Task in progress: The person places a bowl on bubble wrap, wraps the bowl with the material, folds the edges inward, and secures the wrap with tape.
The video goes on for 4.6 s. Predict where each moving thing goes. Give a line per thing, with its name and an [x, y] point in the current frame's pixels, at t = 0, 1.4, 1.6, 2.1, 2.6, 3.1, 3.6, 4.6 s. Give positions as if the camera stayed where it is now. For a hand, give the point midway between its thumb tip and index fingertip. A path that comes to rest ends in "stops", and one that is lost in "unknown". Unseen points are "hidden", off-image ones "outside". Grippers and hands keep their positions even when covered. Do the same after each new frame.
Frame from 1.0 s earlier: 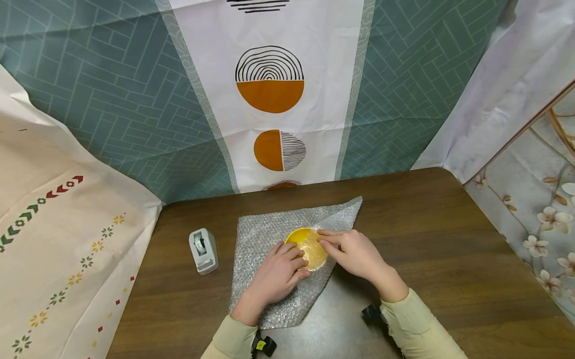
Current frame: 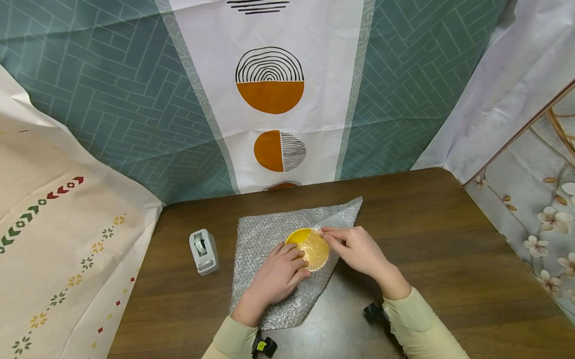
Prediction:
right hand: [321, 234] [357, 209] [357, 209] [358, 207] [351, 211] [336, 224] [319, 240] [307, 247]

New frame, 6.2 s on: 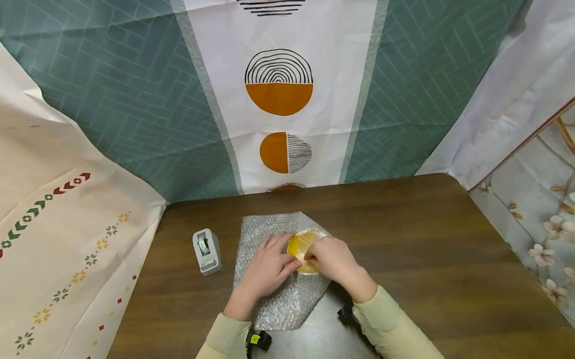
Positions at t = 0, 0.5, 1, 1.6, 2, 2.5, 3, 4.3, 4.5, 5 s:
left hand: [295, 265] [296, 267] [296, 266] [254, 223] [241, 223] [245, 228] [243, 225] [257, 220] [261, 221] [271, 223]
right hand: [304, 261] [308, 268] [307, 275] stops

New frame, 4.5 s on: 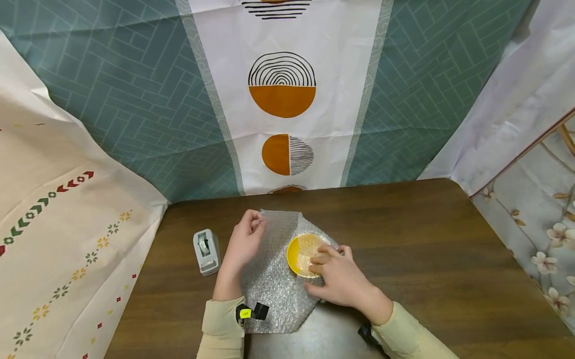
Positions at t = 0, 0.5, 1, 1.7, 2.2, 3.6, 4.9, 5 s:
bubble wrap sheet: [286, 266] [287, 268] [289, 268] [293, 270] [298, 271] stops
left hand: [261, 222] [272, 224] [279, 228] [293, 239] [301, 246] [305, 255] [300, 263] [300, 264]
right hand: [305, 278] [305, 279] [305, 278] [305, 277] [304, 277] [326, 249] [312, 266] [312, 267]

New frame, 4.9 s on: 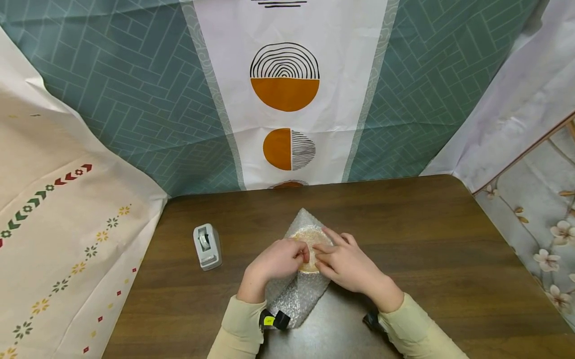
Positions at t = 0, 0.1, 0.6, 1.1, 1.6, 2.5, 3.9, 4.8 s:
left hand: [301, 260] [301, 260] [301, 260] [301, 260] [301, 260] [300, 260] [253, 296] [238, 328]

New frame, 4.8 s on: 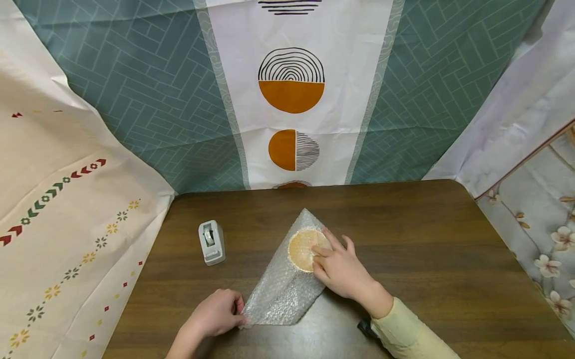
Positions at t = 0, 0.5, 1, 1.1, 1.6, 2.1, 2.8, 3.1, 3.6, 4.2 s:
bubble wrap sheet: [293, 272] [294, 271] [293, 272] [293, 272] [294, 271] [296, 264] [305, 253] stops
left hand: [240, 321] [239, 308] [245, 314] [245, 316] [249, 308] [254, 290] [279, 251] [291, 241] [300, 241] [300, 245]

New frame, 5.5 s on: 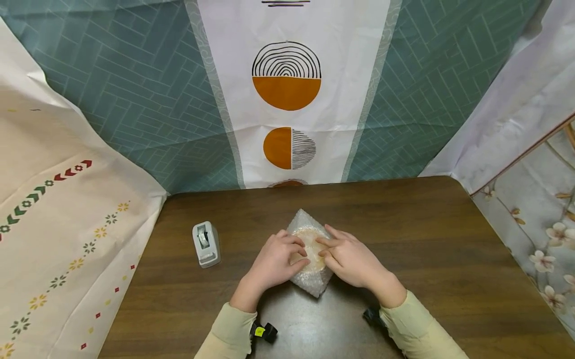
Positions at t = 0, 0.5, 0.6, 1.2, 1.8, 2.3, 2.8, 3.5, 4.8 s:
left hand: [304, 261] [306, 262] [306, 263] [300, 259] [299, 263] [297, 262] [256, 246] [199, 253] [205, 256]
right hand: [318, 252] [317, 259] [315, 259] [309, 267] [303, 270] [302, 267] [299, 273] stops

